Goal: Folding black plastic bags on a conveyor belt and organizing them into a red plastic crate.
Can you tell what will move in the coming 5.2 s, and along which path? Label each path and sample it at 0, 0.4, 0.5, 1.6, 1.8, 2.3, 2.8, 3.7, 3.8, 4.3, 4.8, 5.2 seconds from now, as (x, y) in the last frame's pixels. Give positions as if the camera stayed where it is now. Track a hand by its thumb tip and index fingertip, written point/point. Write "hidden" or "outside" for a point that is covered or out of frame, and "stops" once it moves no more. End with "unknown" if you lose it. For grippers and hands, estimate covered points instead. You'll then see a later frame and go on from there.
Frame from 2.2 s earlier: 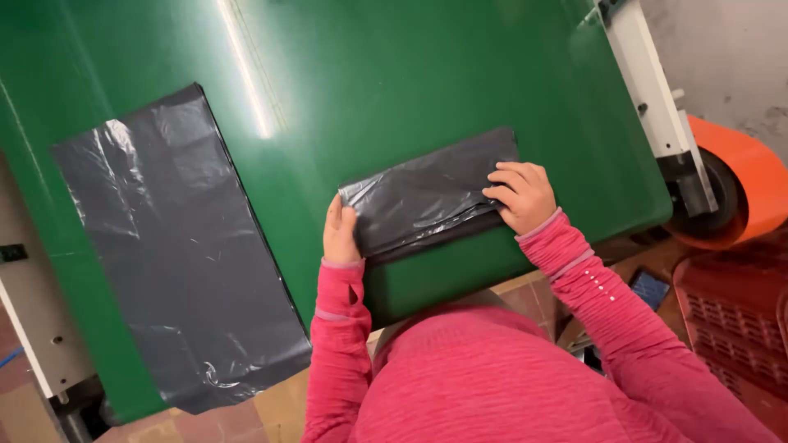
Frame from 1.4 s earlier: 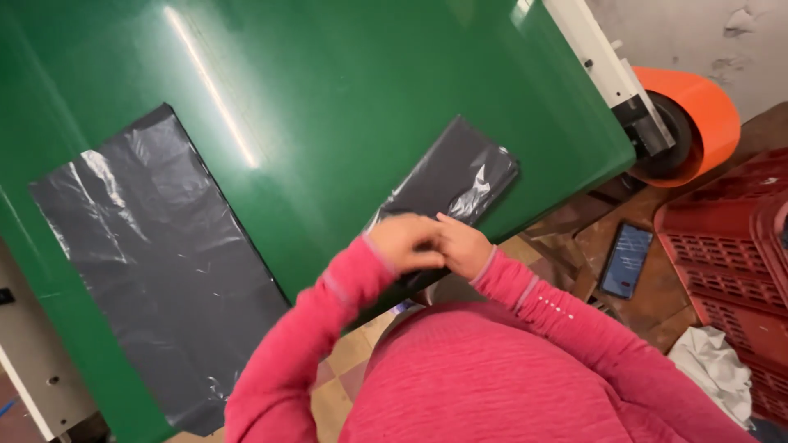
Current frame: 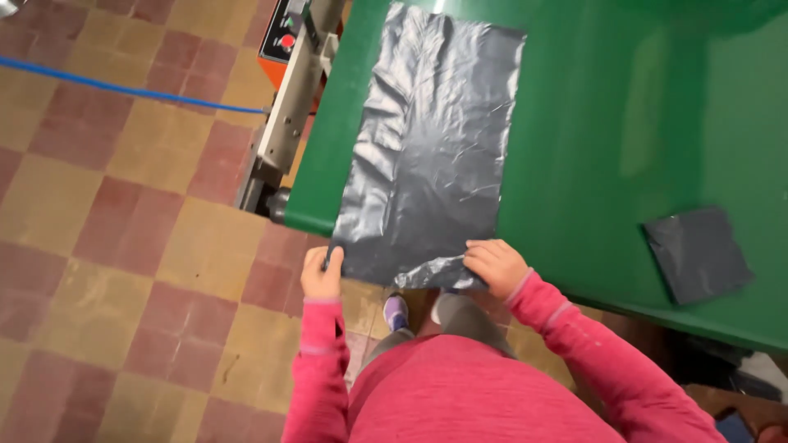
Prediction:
black plastic bag: (697, 253) (697, 253) (697, 253) (697, 253) (697, 253) (697, 253) (697, 253) (611, 225) (592, 233) outside outside hidden
black plastic bag: (428, 150) (416, 133) (414, 124) (410, 121) (412, 115) (439, 146) (455, 166) (640, 200) (609, 208) outside outside hidden
left hand: (338, 251)/(335, 256) (331, 103)/(347, 105) (354, 71)/(351, 64) (340, 118)/(335, 98) (353, 157)/(353, 136) (414, 114)/(419, 145) (437, 142)/(430, 134) (619, 186)/(610, 160) (603, 196)/(591, 179) outside unknown
right hand: (479, 273)/(465, 255) (491, 129)/(496, 127) (480, 85)/(487, 83) (461, 173)/(458, 164) (460, 173)/(460, 161) (451, 191)/(446, 186) (456, 192)/(457, 185) (630, 223)/(698, 213) (618, 230)/(688, 209) outside outside (747, 302)/(771, 299)

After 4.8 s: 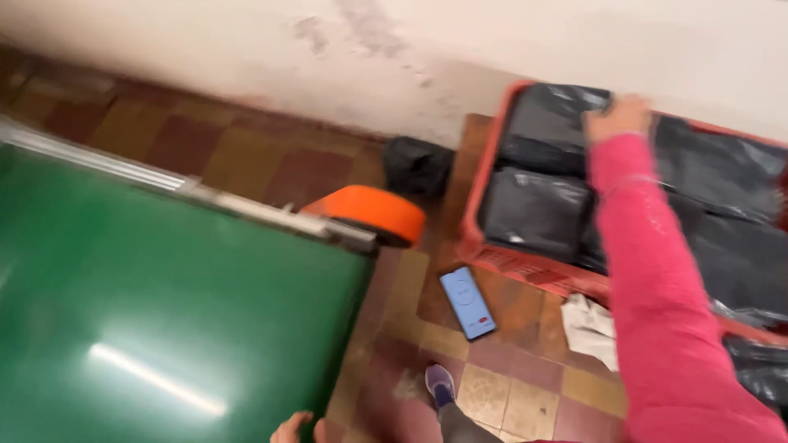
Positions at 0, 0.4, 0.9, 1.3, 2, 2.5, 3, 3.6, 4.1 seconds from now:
black plastic bag: hidden hidden outside outside (195, 324) (180, 344) (188, 341) (162, 371) (178, 358)
right hand: (595, 112)/(627, 89) (318, 331)/(316, 317) (251, 424)/(243, 408) (322, 369)/(323, 348) (354, 278)/(369, 258) (215, 232)/(225, 247) (168, 274)/(155, 258) (231, 330)/(217, 335) (229, 403)/(193, 396)

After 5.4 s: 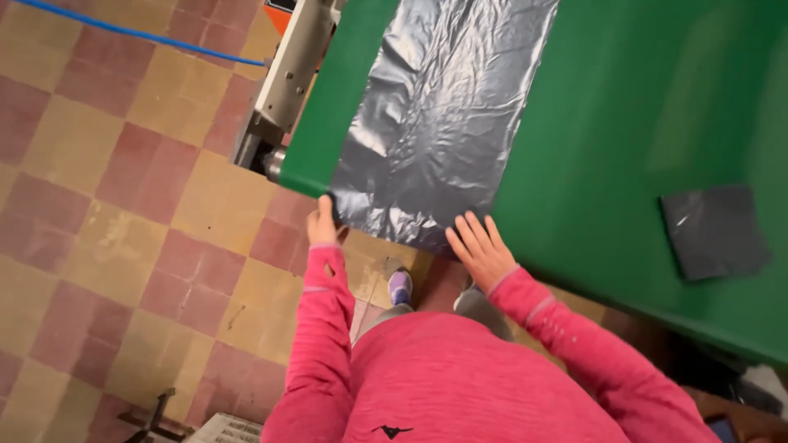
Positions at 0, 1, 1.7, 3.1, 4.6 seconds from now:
black plastic bag: (714, 231) (714, 231) (714, 231) (714, 231) outside
black plastic bag: (441, 111) (427, 89) (422, 96) (481, 146) outside
left hand: (320, 202)/(320, 212) (381, 27)/outside (346, 41)/(364, 42) (477, 112)/(475, 101) outside
right hand: (468, 254)/(451, 230) (485, 18)/(493, 7) (469, 109)/(465, 101) (496, 169)/(497, 166) outside

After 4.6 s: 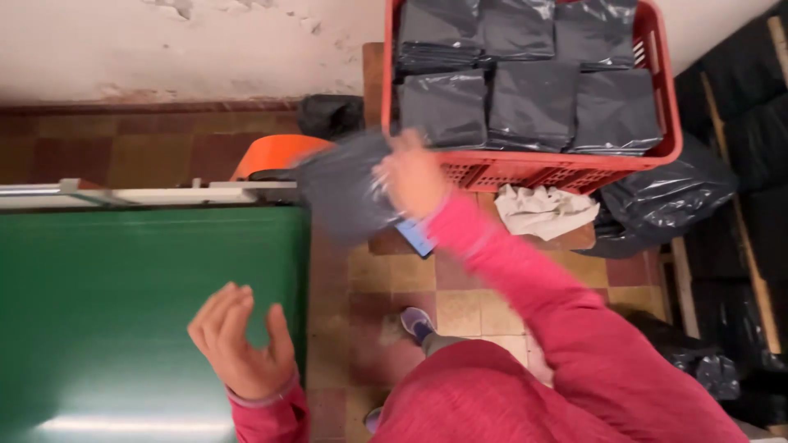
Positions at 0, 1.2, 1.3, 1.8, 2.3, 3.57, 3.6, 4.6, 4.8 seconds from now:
left hand: (271, 298)/(250, 293) outside outside outside (267, 416)/(207, 410) outside outside outside outside
right hand: (391, 175)/(393, 172) (215, 415)/(191, 403) (231, 390)/(215, 375) (298, 293)/(298, 280) (260, 279)/(259, 249) (42, 344)/(7, 336) (45, 343)/(15, 333) (160, 365)/(144, 373) (156, 395)/(119, 405)

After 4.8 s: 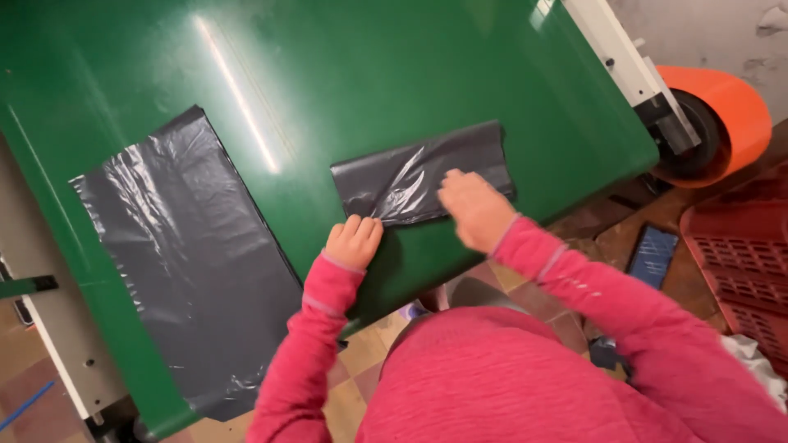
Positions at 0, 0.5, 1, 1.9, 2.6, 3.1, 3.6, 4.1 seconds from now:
black plastic bag: (421, 175) (451, 200) (444, 189) stops
black plastic bag: (191, 265) (191, 265) (191, 265) (196, 270) (205, 240) (207, 269) (252, 258) (273, 240)
left hand: (381, 238)/(377, 222) (403, 177)/(398, 194) (293, 355)/(295, 369) (100, 302)/(99, 291) (143, 247)/(156, 232) (135, 307)/(113, 289) (214, 288)/(223, 288) (226, 243)/(209, 243)
right hand: (457, 222)/(440, 200) (472, 221)/(464, 206) (411, 333)/(396, 322) (226, 218)/(227, 207) (199, 182)/(189, 174) (260, 275)/(246, 273) (258, 311)/(239, 305) (293, 247)/(294, 245)

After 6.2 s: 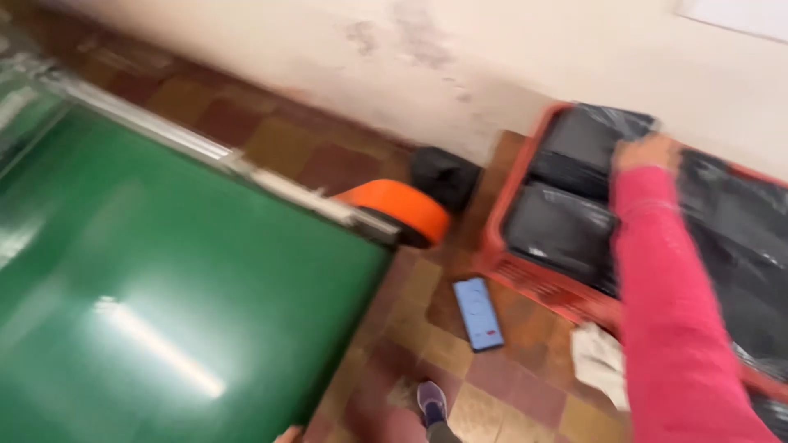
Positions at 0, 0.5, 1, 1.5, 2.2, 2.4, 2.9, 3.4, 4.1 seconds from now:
right hand: (630, 146)/(666, 142) (302, 371)/(291, 344) outside outside outside outside outside outside outside

